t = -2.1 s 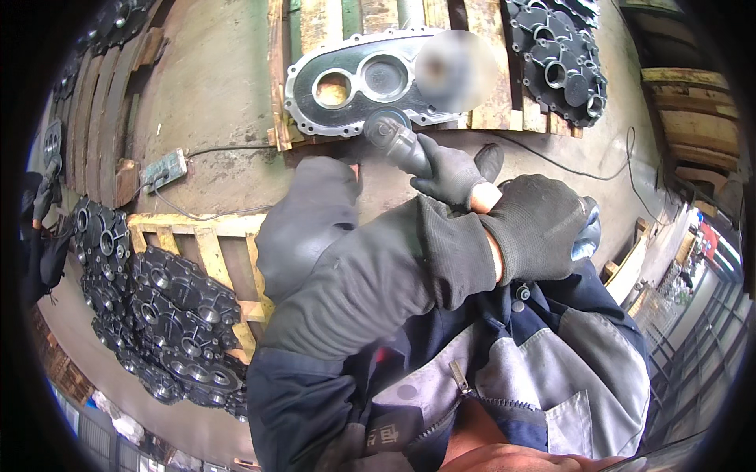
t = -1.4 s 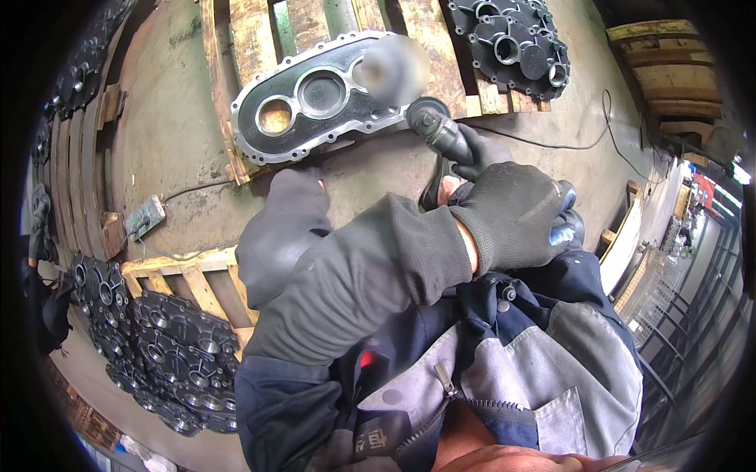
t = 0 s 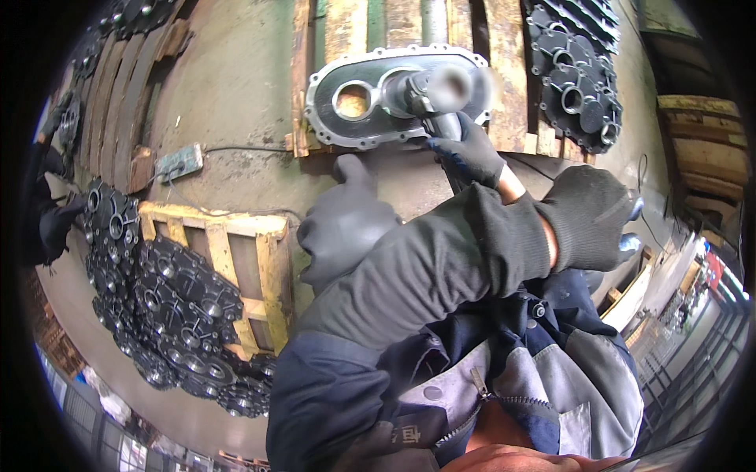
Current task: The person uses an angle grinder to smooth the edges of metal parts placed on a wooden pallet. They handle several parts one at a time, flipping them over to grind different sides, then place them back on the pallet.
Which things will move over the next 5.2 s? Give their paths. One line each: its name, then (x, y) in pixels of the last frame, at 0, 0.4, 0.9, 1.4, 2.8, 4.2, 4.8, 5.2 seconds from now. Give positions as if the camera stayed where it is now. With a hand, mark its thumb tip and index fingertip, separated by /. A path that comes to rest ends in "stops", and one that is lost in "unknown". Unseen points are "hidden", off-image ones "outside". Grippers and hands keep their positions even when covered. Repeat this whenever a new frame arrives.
angle grinder: (437, 116) (351, 109) (384, 148) (344, 102) (484, 156) (378, 148) (434, 117) (425, 99)
left hand: (626, 242)/(616, 214) (633, 212)/(616, 182) (618, 226)/(599, 195) (635, 181)/(611, 162) (618, 246)/(614, 212) (614, 233)/(598, 197) (619, 237)/(608, 201) (620, 229)/(608, 196)
right hand: (429, 142)/(435, 122) (344, 136)/(353, 117) (401, 177)/(395, 141) (361, 126)/(360, 91) (477, 175)/(477, 172) (385, 184)/(393, 147) (423, 143)/(432, 124) (416, 122)/(428, 108)

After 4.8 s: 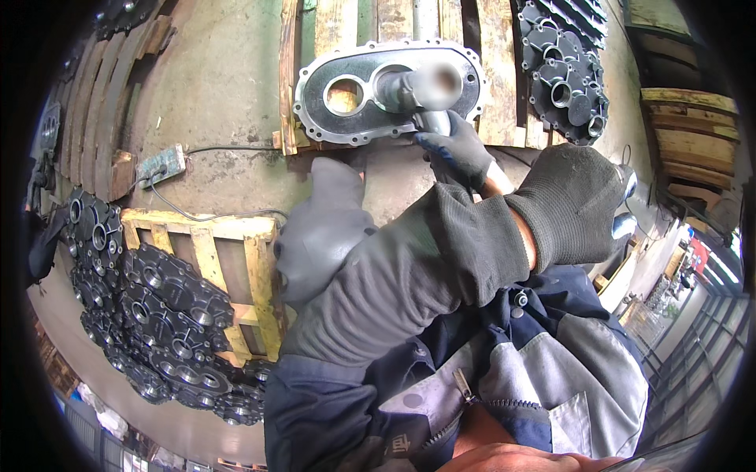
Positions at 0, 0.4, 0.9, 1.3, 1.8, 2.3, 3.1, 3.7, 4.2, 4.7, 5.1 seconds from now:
angle grinder: (428, 112) (418, 94) (479, 116) (457, 127) (421, 118) (455, 126) (420, 120) (480, 81) (490, 131) (552, 111) (573, 92)
left hand: (618, 229)/(606, 195) (619, 220)/(606, 190) (616, 227)/(608, 193) (618, 231)/(613, 195) (619, 227)/(605, 197) (620, 226)/(602, 199) (620, 219)/(613, 189) (612, 220)/(608, 189) (611, 226)/(605, 198) (598, 180)/(579, 146) (583, 167)/(572, 110)
right hand: (417, 138)/(425, 119) (410, 118)/(420, 103) (462, 121)/(466, 117) (455, 153)/(467, 128) (420, 155)/(435, 114) (454, 159)/(468, 122) (422, 164)/(438, 126) (465, 103)/(485, 88) (473, 150)/(479, 144) (542, 134)/(537, 123) (565, 112)/(548, 95)

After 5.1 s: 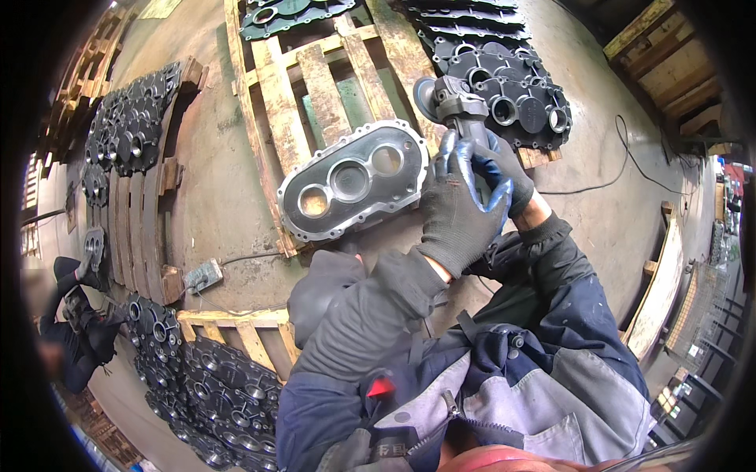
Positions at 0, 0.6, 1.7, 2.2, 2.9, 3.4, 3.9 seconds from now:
angle grinder: (464, 118) (495, 115) (437, 134) (434, 112) (488, 139) (475, 138) (474, 138)
left hand: (503, 184)/(464, 138) (502, 166)/(466, 132) (471, 151)/(461, 152) (414, 140)/(430, 135) (507, 219)/(508, 214) (521, 242)/(509, 226) (535, 240)/(522, 223)
right hand: (466, 142)/(454, 131) (486, 135)/(477, 130) (461, 171)/(453, 123) (437, 177)/(420, 160) (479, 175)/(495, 156) (478, 166)/(489, 146) (473, 178)/(487, 152)

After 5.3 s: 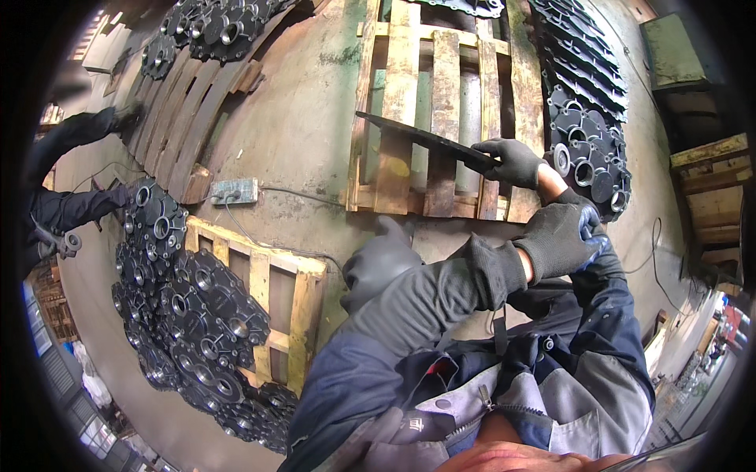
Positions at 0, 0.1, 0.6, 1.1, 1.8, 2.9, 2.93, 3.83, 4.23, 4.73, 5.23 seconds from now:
oval black metal gearbox cover: (432, 142) (430, 132) (442, 124) (439, 124) (446, 120) (442, 124) (442, 122) (439, 123) (436, 124) (445, 121) (448, 119)
left hand: (601, 245)/(590, 231) (602, 241)/(590, 226) (597, 222)/(591, 208) (597, 201)/(590, 187) (601, 185)/(591, 174) (597, 178)/(589, 167) (597, 178)/(589, 167) (598, 181)/(588, 172) (594, 182)/(583, 169) (597, 176)/(591, 170) (594, 175)/(587, 173)
right hand: (485, 173)/(471, 148) (478, 162)/(474, 143) (476, 142)/(488, 137) (480, 135)/(491, 132) (475, 130)/(490, 129) (479, 127)/(492, 127) (479, 127)/(492, 127) (478, 130)/(491, 128) (474, 131)/(489, 128) (483, 128)/(492, 124) (489, 128)/(494, 120)

